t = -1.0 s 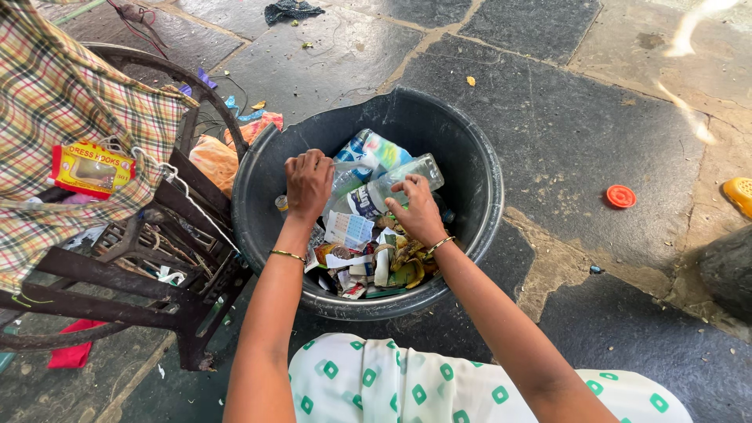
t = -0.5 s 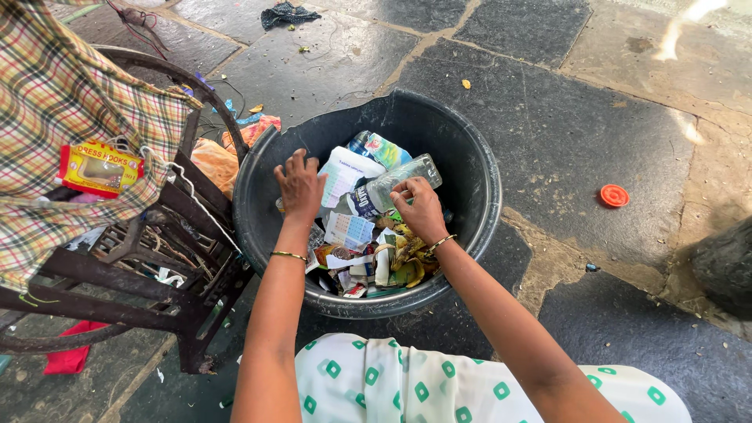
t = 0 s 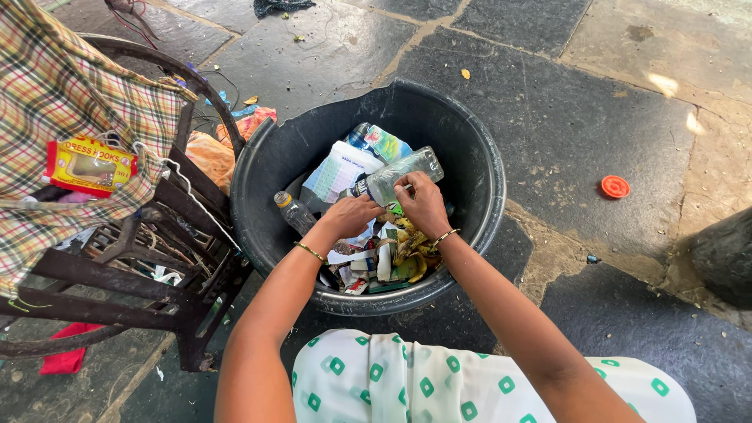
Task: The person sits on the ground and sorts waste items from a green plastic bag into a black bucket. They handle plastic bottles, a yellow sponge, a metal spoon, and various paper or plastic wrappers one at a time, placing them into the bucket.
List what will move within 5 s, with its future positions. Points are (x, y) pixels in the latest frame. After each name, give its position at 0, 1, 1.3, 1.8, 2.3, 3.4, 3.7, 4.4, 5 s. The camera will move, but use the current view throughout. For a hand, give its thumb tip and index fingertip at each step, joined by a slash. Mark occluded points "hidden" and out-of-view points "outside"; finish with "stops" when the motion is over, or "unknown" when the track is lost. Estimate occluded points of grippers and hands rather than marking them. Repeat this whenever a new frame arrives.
clear plastic bottle with dark blue label: (395, 179) (392, 177) (389, 179) (391, 176) (387, 178) (381, 191) stops
white printed paper packet: (340, 172) (340, 172) (340, 172) (340, 172) (350, 158) (341, 178) stops
left hand: (365, 220)/(381, 212) (358, 211)/(359, 208) (347, 232)/(352, 226) (352, 217)/(353, 207) (346, 170)/(343, 168) (311, 157)/(289, 123) (335, 190)/(312, 164) (349, 203)/(343, 188) (361, 223)/(350, 211)
right hand: (397, 188)/(399, 188) (388, 190)/(391, 189) (386, 192)/(389, 192) (385, 193)/(388, 193) (390, 184)/(392, 183) (409, 186)/(426, 153) (404, 184)/(410, 154) (499, 258)/(502, 246) outside

